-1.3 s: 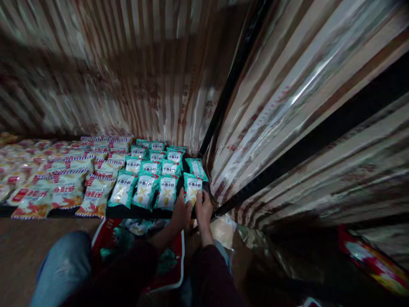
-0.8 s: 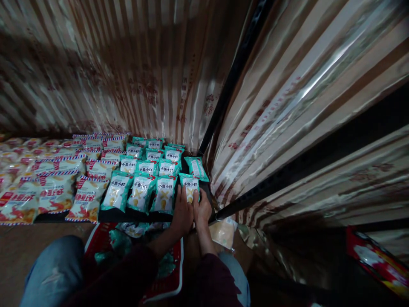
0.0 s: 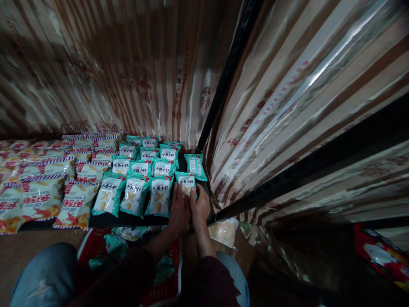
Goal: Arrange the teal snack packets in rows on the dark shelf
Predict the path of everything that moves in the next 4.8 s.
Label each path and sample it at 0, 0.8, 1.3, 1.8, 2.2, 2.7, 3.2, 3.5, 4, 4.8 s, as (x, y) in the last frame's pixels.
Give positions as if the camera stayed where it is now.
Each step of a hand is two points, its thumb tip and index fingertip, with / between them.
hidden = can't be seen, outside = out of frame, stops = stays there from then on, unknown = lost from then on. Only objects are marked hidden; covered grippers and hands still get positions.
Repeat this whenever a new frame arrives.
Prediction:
teal snack packet: (185, 186) (186, 184) (186, 185) (185, 185) (184, 184) (186, 192) (187, 201) stops
left hand: (184, 198)/(180, 184) (186, 197)/(182, 183) (186, 197)/(186, 183) (191, 202)/(187, 183) (192, 203)/(188, 185) (190, 188)/(191, 173) (192, 171)/(188, 163) (190, 171)/(187, 163) (193, 170)/(188, 163) (199, 170)/(189, 169)
right hand: (194, 189)/(197, 185) (197, 187)/(197, 181) (198, 184)/(197, 176) (198, 177)/(198, 168) (194, 172)/(197, 165) (190, 170)/(195, 163) (194, 173)/(194, 165) (193, 174)/(196, 165) (195, 174)/(197, 166) (196, 180)/(201, 167)

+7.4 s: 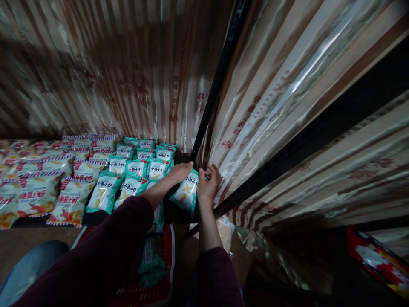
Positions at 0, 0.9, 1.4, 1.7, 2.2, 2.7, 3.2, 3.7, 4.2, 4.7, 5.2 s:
teal snack packet: (187, 190) (187, 183) (186, 175) (186, 165) (190, 163) (187, 161) (184, 157) stops
left hand: (192, 162)/(192, 172) (186, 171)/(187, 169) (183, 163)/(184, 164) (182, 153)/(183, 155) (186, 166)/(182, 158) (186, 168)/(184, 159) (186, 163)/(184, 157) (185, 162)/(185, 156) (187, 162)/(187, 157) stops
right hand: (203, 169)/(207, 165) (203, 166)/(204, 164) (204, 166)/(196, 166) (196, 164)/(195, 163) (196, 165)/(200, 165) (191, 164)/(194, 164) (190, 163)/(192, 159) (188, 163)/(190, 158) (189, 163)/(190, 157) (189, 163)/(190, 159) (189, 164)/(193, 159)

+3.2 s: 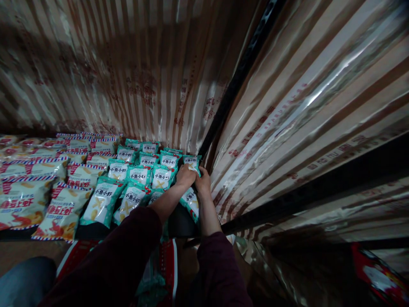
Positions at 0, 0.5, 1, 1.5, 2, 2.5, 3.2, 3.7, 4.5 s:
teal snack packet: (190, 202) (190, 202) (190, 202) (190, 202) (190, 202) (190, 202) (186, 205) (187, 221) (188, 241)
left hand: (193, 171)/(189, 165) (191, 170)/(190, 163) (193, 170)/(192, 165) (193, 171)/(193, 167) (192, 171)/(193, 166) (194, 174)/(196, 171) (195, 229)/(195, 209) (185, 244)/(187, 220) (195, 240)/(189, 226)
right hand: (195, 171)/(197, 167) (193, 171)/(194, 165) (193, 170)/(194, 164) (193, 170)/(194, 166) (194, 172)/(197, 167) (198, 172)/(198, 165) (198, 197)/(194, 196) (195, 211)/(197, 206) (202, 229)/(197, 218)

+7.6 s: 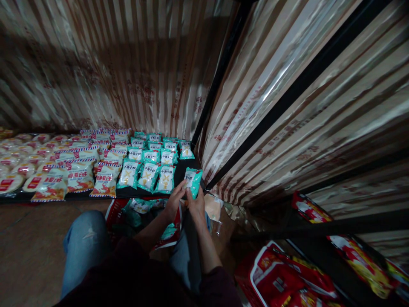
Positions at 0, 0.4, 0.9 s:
teal snack packet: (193, 182) (192, 180) (190, 174)
right hand: (188, 188)/(193, 182) (195, 185)/(196, 182) (195, 178)/(195, 175)

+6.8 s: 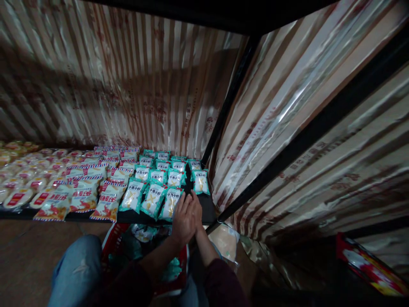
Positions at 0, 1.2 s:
left hand: (193, 212)/(195, 199) (180, 206)/(183, 195)

